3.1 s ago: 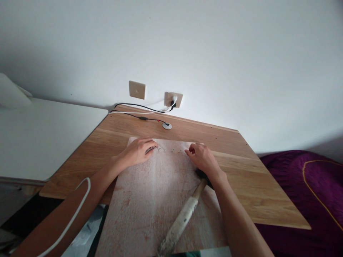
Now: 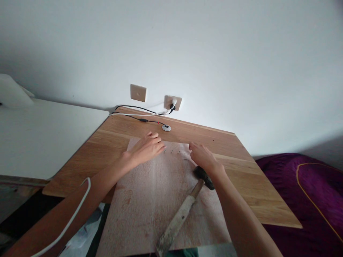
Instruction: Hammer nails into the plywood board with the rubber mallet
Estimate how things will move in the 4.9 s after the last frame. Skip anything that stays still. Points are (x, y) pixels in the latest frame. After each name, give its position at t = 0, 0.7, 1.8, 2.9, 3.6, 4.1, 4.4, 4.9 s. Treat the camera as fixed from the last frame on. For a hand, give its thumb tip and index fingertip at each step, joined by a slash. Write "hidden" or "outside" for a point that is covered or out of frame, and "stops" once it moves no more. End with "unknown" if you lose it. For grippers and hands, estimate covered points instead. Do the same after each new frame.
small metal nail: (190, 149) (174, 173) stops
small bunch of metal nails: (164, 147) (152, 151) (160, 160) (162, 163) (150, 168) stops
left hand: (166, 148)/(160, 150) (145, 148)/(147, 152) (164, 150)/(165, 152) (165, 160)/(158, 161) (136, 170)/(143, 173) (146, 187)/(149, 175) (147, 188)/(149, 175) (137, 182)/(151, 176)
right hand: (196, 152)/(189, 150) (181, 160)/(175, 161) (174, 158)/(173, 160) (175, 151)/(170, 152) (189, 154)/(185, 156) (221, 201)/(219, 196) (214, 204)/(212, 197) (213, 202)/(209, 197)

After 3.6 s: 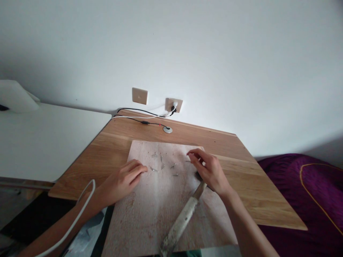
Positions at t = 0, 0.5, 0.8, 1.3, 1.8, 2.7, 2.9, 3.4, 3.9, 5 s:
left hand: (139, 172)/(146, 174) (149, 189)/(152, 176) (150, 189)/(151, 177) (141, 183)/(154, 177) (147, 188)/(152, 183) (137, 180)/(163, 180) (124, 189)/(171, 191) (131, 186)/(177, 193) (136, 180)/(178, 190) (143, 178)/(171, 183)
right hand: (190, 155)/(186, 157) (223, 202)/(221, 197) (217, 205)/(215, 198) (215, 203)/(212, 198) (215, 203)/(211, 198) (212, 206)/(210, 199) (211, 207)/(210, 200) (209, 208)/(208, 202) (205, 207)/(204, 201) (206, 208)/(204, 203)

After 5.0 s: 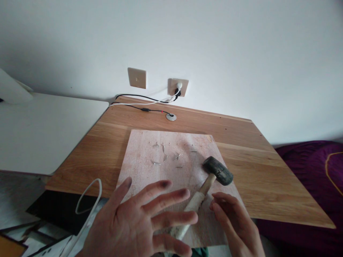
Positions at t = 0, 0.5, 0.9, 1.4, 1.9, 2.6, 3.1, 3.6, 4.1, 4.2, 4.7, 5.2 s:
left hand: (135, 176)/(170, 185) (136, 176)/(171, 186) (135, 176)/(168, 186) (136, 178)/(169, 189) (139, 183)/(170, 190) (139, 192)/(174, 200) (133, 196)/(173, 200) (127, 196)/(170, 196) (124, 192)/(169, 193) (125, 194)/(168, 194) (149, 218)/(158, 199) (145, 226)/(155, 200)
right hand: (214, 206)/(212, 199) (213, 205)/(211, 198) (214, 205)/(212, 198) (213, 205)/(211, 198) (212, 204)/(211, 198) (217, 209)/(214, 201) (214, 206)/(209, 199) (231, 220)/(213, 197) (258, 225)/(212, 192) (250, 230)/(215, 199) (219, 208)/(218, 191) (215, 212)/(218, 189)

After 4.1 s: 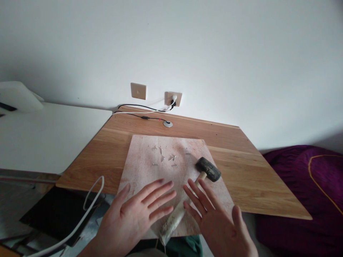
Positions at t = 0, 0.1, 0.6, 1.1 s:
left hand: (130, 181)/(166, 182) (131, 183)/(165, 183) (149, 209)/(157, 192) (145, 217)/(154, 194)
right hand: (233, 204)/(200, 182) (228, 208)/(202, 187) (210, 202)/(209, 186) (207, 207)/(210, 186)

